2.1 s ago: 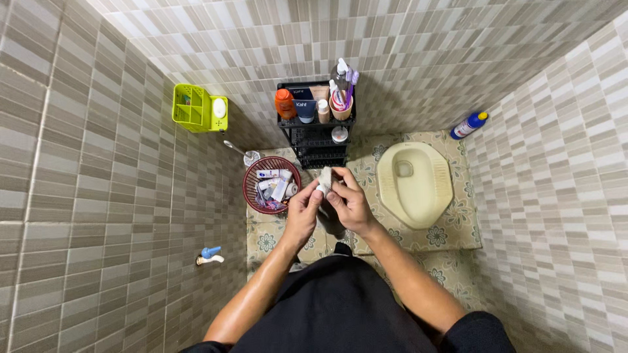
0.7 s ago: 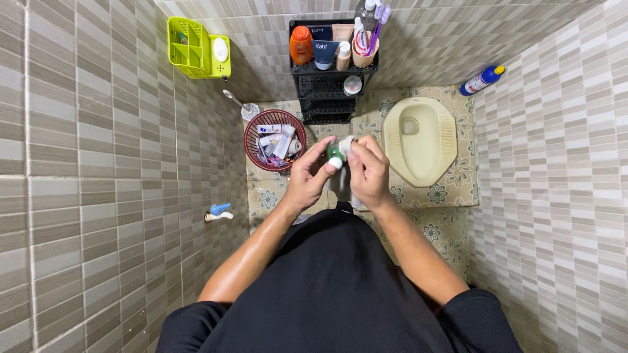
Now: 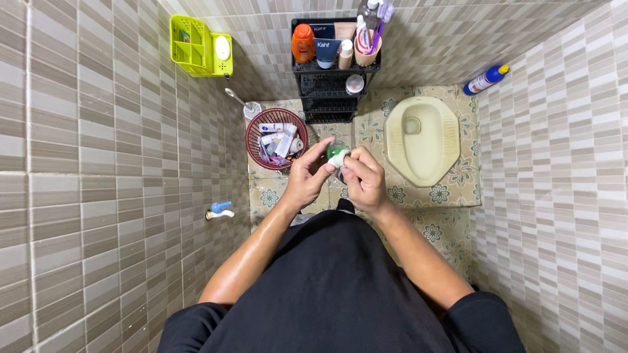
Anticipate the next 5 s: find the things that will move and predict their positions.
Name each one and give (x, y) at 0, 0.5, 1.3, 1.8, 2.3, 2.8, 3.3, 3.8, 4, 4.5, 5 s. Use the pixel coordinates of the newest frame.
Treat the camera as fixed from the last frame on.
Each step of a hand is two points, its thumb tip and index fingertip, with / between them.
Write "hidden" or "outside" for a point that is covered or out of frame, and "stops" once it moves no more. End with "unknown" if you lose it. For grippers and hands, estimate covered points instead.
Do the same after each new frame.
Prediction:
small green bottle with white cap: (336, 154) (337, 150) (333, 162) (331, 164) (330, 168) (332, 161) (330, 167) (333, 172) (330, 174) (334, 173) (335, 182)
light grey cloth: (341, 160) (350, 146) (337, 169) (342, 159) (340, 166) (333, 169) (338, 166) (342, 162) (340, 170) (335, 182) (338, 175)
left hand: (337, 165)/(334, 138) (344, 162)/(335, 130) (340, 176)/(337, 147) (340, 180)/(337, 151) (342, 184)/(340, 155) (337, 176)/(332, 148) (339, 182)/(336, 155) (340, 184)/(339, 161) (342, 187)/(340, 163) (344, 194)/(343, 167) (346, 199)/(346, 171)
right hand: (344, 161)/(342, 159) (351, 151)/(350, 144) (348, 169)/(340, 165) (348, 163)/(341, 157) (343, 167)/(337, 164) (343, 172)/(337, 165) (346, 170)/(339, 162) (349, 168)/(338, 162) (348, 172)/(337, 167) (346, 179)/(335, 177) (347, 179)/(338, 176)

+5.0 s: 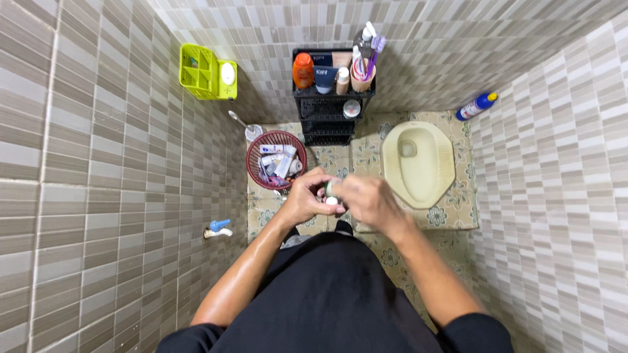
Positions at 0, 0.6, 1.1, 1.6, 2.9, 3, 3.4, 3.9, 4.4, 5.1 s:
small green bottle with white cap: (331, 194) (329, 187) (329, 189) (330, 184) (335, 177) (338, 176) (339, 170) (343, 171) (344, 173) (333, 173)
light grey cloth: (334, 186) (335, 184) (336, 185) (341, 176) (349, 176) (350, 176) (353, 170) (359, 171) (359, 171) (342, 172)
left hand: (342, 211)/(341, 183) (341, 206)/(338, 178) (341, 206)/(339, 180) (342, 207)/(332, 168) (321, 171)/(348, 169) (325, 171)/(347, 167) (330, 168)/(339, 169) (334, 167)/(347, 176) (333, 168)/(349, 177) (332, 173)/(336, 163)
right hand: (342, 190)/(334, 187) (337, 189)/(332, 186) (338, 193)/(334, 184) (339, 187)/(339, 172) (338, 187)/(343, 163) (340, 186)/(343, 164) (348, 179)/(350, 165) (346, 177)/(354, 164) (344, 181)/(353, 167) (337, 185)/(341, 168)

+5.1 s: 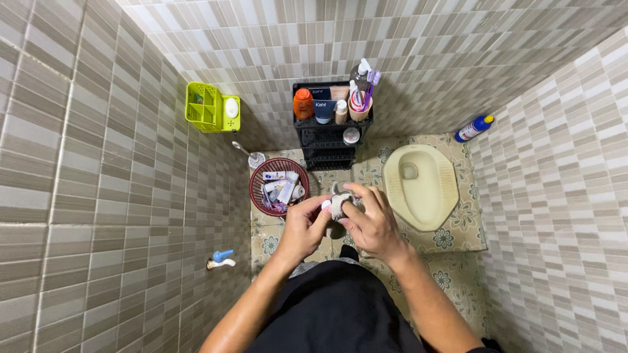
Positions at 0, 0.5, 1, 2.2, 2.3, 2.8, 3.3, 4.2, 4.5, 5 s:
small green bottle with white cap: (333, 206) (335, 213) (335, 215) (340, 215) (338, 212) (344, 210) (344, 220) (338, 203) (334, 210) (342, 207)
light grey cloth: (341, 205) (346, 213) (345, 214) (354, 211) (352, 212) (361, 210) (347, 201) (348, 236) (354, 201) (344, 255)
left hand: (332, 206)/(336, 196) (336, 218)/(337, 203) (336, 219)/(342, 213) (328, 207)/(336, 224) (328, 208)/(339, 220) (333, 209)/(342, 223) (336, 214)/(346, 201) (342, 214)/(339, 190) (337, 217)/(341, 202) (342, 217)/(340, 196)
right hand: (338, 218)/(341, 201) (345, 223)/(342, 193) (339, 232)/(347, 199) (342, 226)/(342, 210) (342, 223)/(341, 212) (350, 219)/(348, 198) (353, 218)/(340, 195) (358, 204)/(342, 193) (340, 224)/(349, 206) (364, 199)/(352, 214)

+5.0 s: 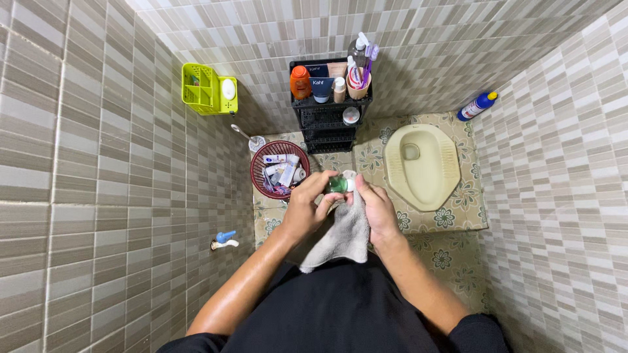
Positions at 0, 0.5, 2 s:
small green bottle with white cap: (339, 184) (339, 178) (343, 196)
light grey cloth: (342, 231) (348, 184) (355, 198)
left hand: (340, 193)/(337, 172) (341, 183)/(344, 167) (330, 181)/(345, 197)
right hand: (362, 176)/(350, 192) (345, 194)/(350, 180) (354, 203)/(352, 185)

